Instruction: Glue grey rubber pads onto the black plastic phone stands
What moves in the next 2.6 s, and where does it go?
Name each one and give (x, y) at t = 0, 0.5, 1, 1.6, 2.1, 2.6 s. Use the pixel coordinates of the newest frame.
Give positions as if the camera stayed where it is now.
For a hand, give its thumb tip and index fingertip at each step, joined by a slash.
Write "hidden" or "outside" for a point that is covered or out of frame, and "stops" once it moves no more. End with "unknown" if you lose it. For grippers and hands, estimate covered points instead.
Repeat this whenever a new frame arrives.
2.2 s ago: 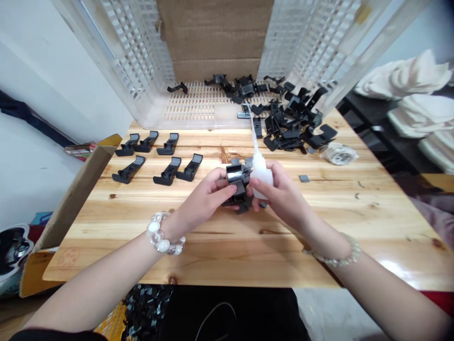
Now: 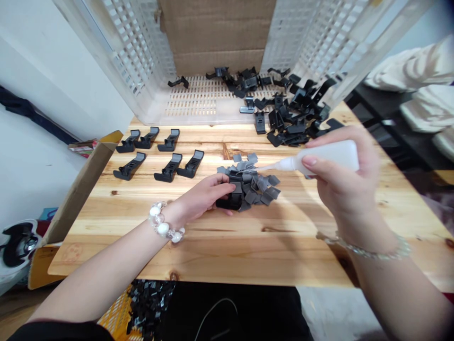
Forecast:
white glue bottle with long nozzle: (326, 159) (329, 160) (352, 143) (309, 151) (286, 172) (275, 178)
black plastic phone stand: (233, 191) (233, 191) (234, 190) (239, 185) (238, 187) (242, 188)
left hand: (240, 186)/(234, 189) (239, 188)/(235, 189) (240, 188)/(236, 188) (242, 188)/(240, 182) (245, 189)/(239, 184) (249, 194)/(242, 187)
right hand: (300, 158)/(313, 150) (300, 161)/(313, 152) (330, 142)/(344, 135) (306, 141)/(298, 151) (256, 180)/(260, 180) (249, 183)/(256, 183)

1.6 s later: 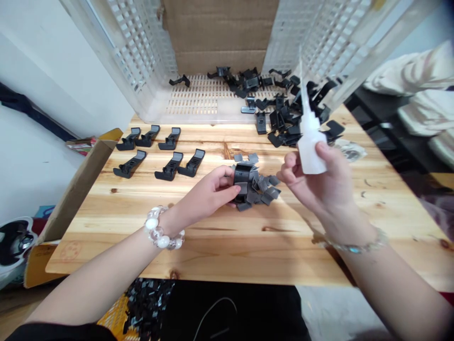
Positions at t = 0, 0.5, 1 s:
white glue bottle with long nozzle: (312, 152) (289, 172) (278, 178)
left hand: (244, 187)/(242, 181) (247, 188)/(241, 183) (252, 193)/(244, 186)
right hand: (310, 141)/(301, 151) (259, 180)/(263, 180) (251, 182)/(258, 182)

